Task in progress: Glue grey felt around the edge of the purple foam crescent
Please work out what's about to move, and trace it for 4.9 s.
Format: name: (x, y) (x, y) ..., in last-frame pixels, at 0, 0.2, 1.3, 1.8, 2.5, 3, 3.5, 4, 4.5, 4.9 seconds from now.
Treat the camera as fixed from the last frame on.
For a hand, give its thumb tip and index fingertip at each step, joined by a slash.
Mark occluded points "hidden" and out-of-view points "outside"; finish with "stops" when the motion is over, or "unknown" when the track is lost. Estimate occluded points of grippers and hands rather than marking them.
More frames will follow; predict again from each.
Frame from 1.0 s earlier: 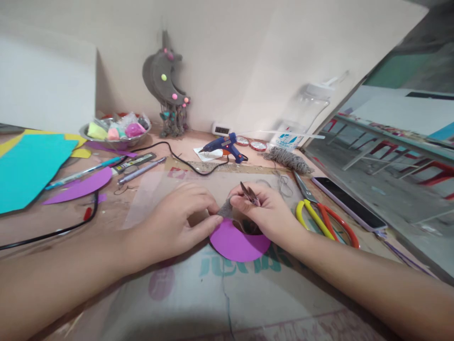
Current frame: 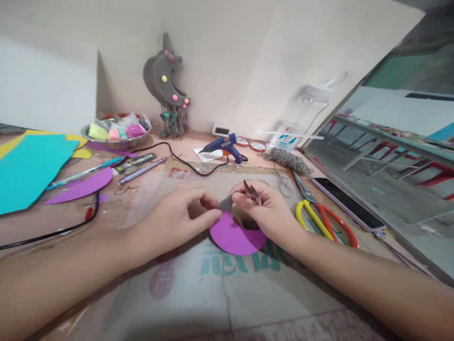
purple foam crescent with grey edging: (236, 235) (234, 234) (233, 241) (233, 242) (233, 245) (233, 246) (233, 247) (230, 230) (228, 220) (228, 220)
small metal thread snips: (252, 193) (252, 193) (244, 198) (244, 198) (240, 202) (240, 203) (240, 203) (238, 195) (228, 197) (227, 196)
left hand: (218, 213)/(213, 213) (217, 209)/(215, 205) (218, 208)/(215, 209) (217, 204)/(212, 217) (217, 209)/(216, 216) (216, 208)/(215, 217) (215, 210)/(214, 218) (213, 204)/(211, 211) (215, 200)/(212, 207) (215, 200)/(212, 208)
right hand: (234, 194)/(234, 198) (233, 195)/(233, 198) (227, 198)/(229, 204) (227, 199)/(229, 204) (224, 203)/(226, 209) (224, 204)/(226, 211) (223, 205)/(226, 211) (236, 205)/(230, 188) (237, 204)/(232, 192) (237, 203)/(232, 193)

